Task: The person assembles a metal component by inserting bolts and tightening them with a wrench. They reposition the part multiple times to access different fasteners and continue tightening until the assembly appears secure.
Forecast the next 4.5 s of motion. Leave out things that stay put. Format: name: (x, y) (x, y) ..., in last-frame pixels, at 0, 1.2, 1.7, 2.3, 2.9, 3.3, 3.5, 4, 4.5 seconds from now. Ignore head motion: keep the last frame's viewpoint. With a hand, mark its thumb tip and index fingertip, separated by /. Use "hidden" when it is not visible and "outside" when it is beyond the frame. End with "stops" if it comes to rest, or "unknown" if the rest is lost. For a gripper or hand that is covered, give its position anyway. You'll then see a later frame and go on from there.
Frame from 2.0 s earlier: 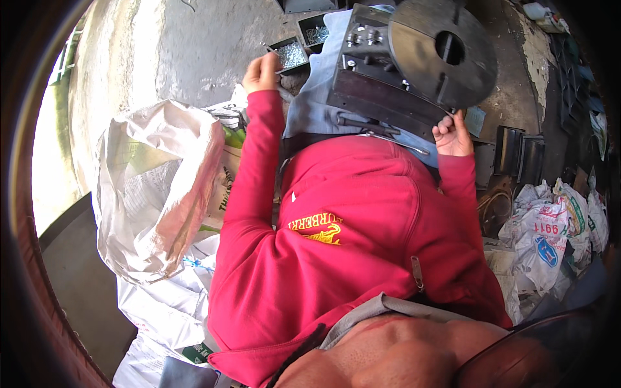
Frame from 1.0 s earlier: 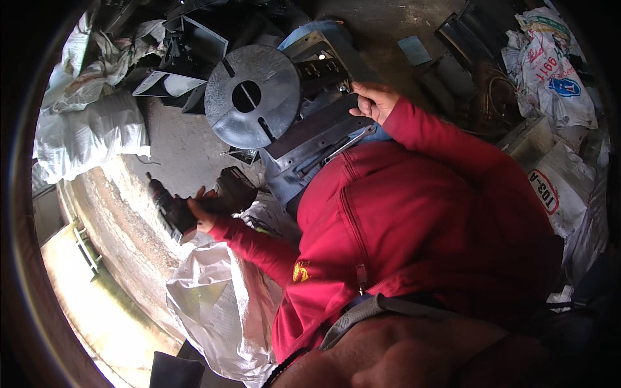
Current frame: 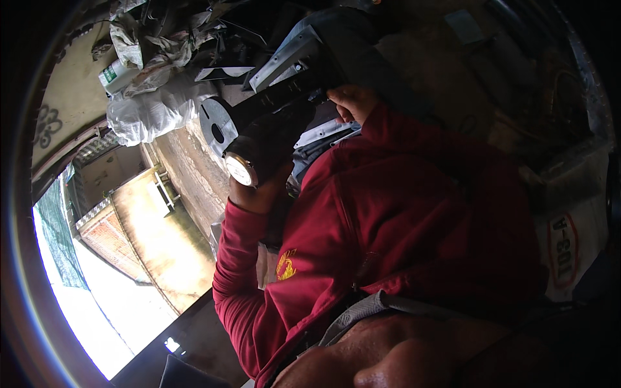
black metal assembly with round disc: (272, 97) (279, 89) (280, 95) (274, 102) (280, 116) (283, 113) (278, 123) (283, 129) (292, 107)
black cordless drill: (267, 145) (270, 139) (275, 144) (273, 176) (230, 69) (245, 71) (252, 81) (262, 84) (181, 116)
left hand: (284, 165)/(276, 131) (297, 160)/(292, 126) (301, 158)/(291, 132) (280, 196)/(274, 173) (219, 94)/(227, 63) (224, 91)/(231, 57) (222, 90)/(229, 56) (222, 90)/(229, 55) (187, 127)/(186, 108)
right hand: (326, 93)/(333, 105) (330, 91)/(336, 108) (333, 89)/(327, 103) (337, 85)/(340, 100) (311, 58)/(310, 59) (315, 58)/(314, 61) (313, 58)/(310, 59) (317, 60)/(315, 64) (272, 58)/(281, 60)

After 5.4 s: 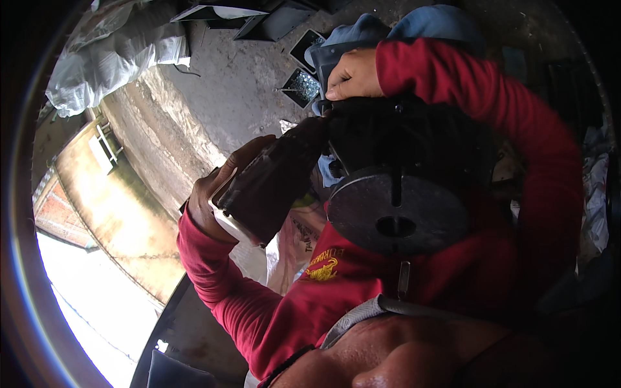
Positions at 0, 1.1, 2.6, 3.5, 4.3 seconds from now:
black metal assembly with round disc: (398, 160) (407, 119) (407, 75) (449, 97) (428, 122)
black cordless drill: (270, 184) (271, 224) (302, 190) (311, 117) (300, 123)
left hand: (285, 190)/(282, 154) (288, 237)/(288, 223) (321, 200)/(313, 179) (317, 115)/(315, 117) (315, 83)/(310, 81)
right hand: (330, 98)/(336, 98) (440, 173)/(428, 173) (377, 139)/(356, 128) (536, 101)/(520, 74) (447, 105)/(439, 84)

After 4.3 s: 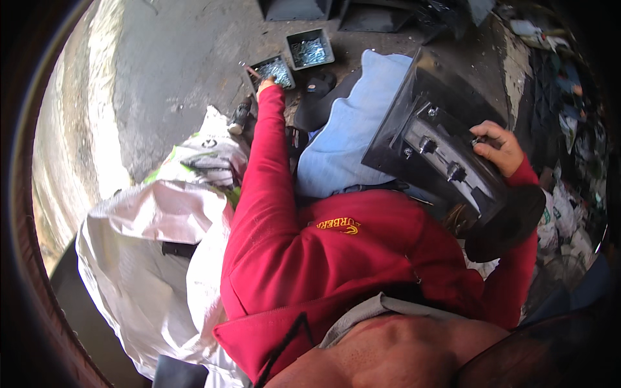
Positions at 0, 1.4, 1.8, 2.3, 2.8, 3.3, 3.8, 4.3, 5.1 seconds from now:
black metal assembly with round disc: (448, 155) (447, 144) (450, 140) (452, 139) (450, 137) (452, 139) (454, 140) (457, 143) (460, 142)
left hand: (271, 84)/(266, 80) (434, 136)/(443, 129) (444, 133)/(442, 122) (441, 140)/(444, 126) (438, 151)/(445, 133) (440, 160)/(454, 139) (441, 160)/(448, 134) (442, 162)/(452, 137) (439, 158)/(459, 139)
right hand: (476, 147)/(471, 131) (441, 153)/(460, 142) (440, 152)/(462, 139) (441, 150)/(462, 138) (439, 153)/(461, 140) (440, 154)/(460, 140) (444, 159)/(466, 143) (449, 159)/(475, 146) (445, 158)/(476, 144)

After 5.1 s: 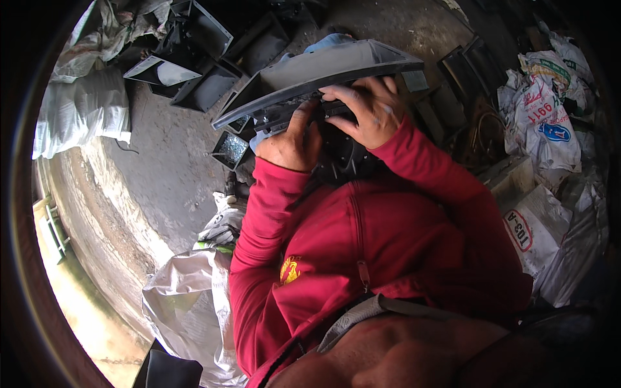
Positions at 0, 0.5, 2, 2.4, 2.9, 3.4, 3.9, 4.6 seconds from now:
left hand: (319, 125)/(311, 97) (323, 128)/(312, 99) (319, 124)/(310, 99) (314, 126)/(312, 102) (308, 125)/(309, 101) (304, 124)/(309, 97) stops

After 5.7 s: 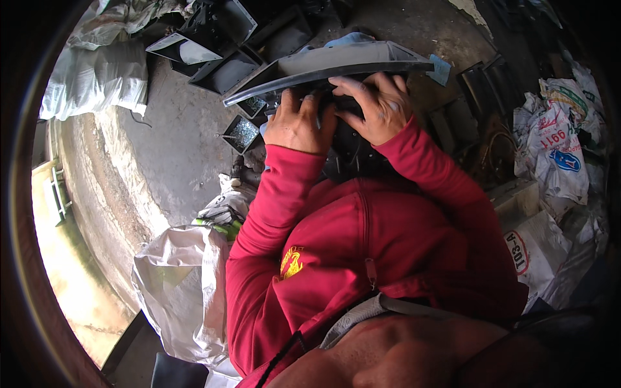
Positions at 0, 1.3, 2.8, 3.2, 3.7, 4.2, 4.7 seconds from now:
black metal assembly with round disc: (328, 92) (331, 93) (331, 91) (333, 90) (334, 98) (335, 95) (339, 119)

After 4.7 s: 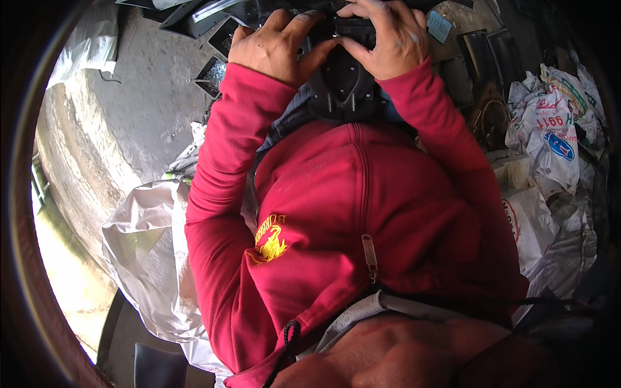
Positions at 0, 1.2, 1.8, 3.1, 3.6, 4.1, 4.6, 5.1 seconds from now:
black metal assembly with round disc: (335, 48) (333, 27) (331, 29) (335, 19) stops
left hand: (327, 46)/(317, 14) (327, 43)/(316, 17) (325, 45)/(315, 20) (335, 55)/(321, 19) (339, 54)/(326, 19) (345, 58)/(325, 17) (347, 61)/(324, 19) (351, 59)/(326, 17)
right hand: (347, 36)/outside (341, 44)/(337, 2) (341, 42)/(333, 2) (342, 42)/outside (343, 42)/(338, 1) stops

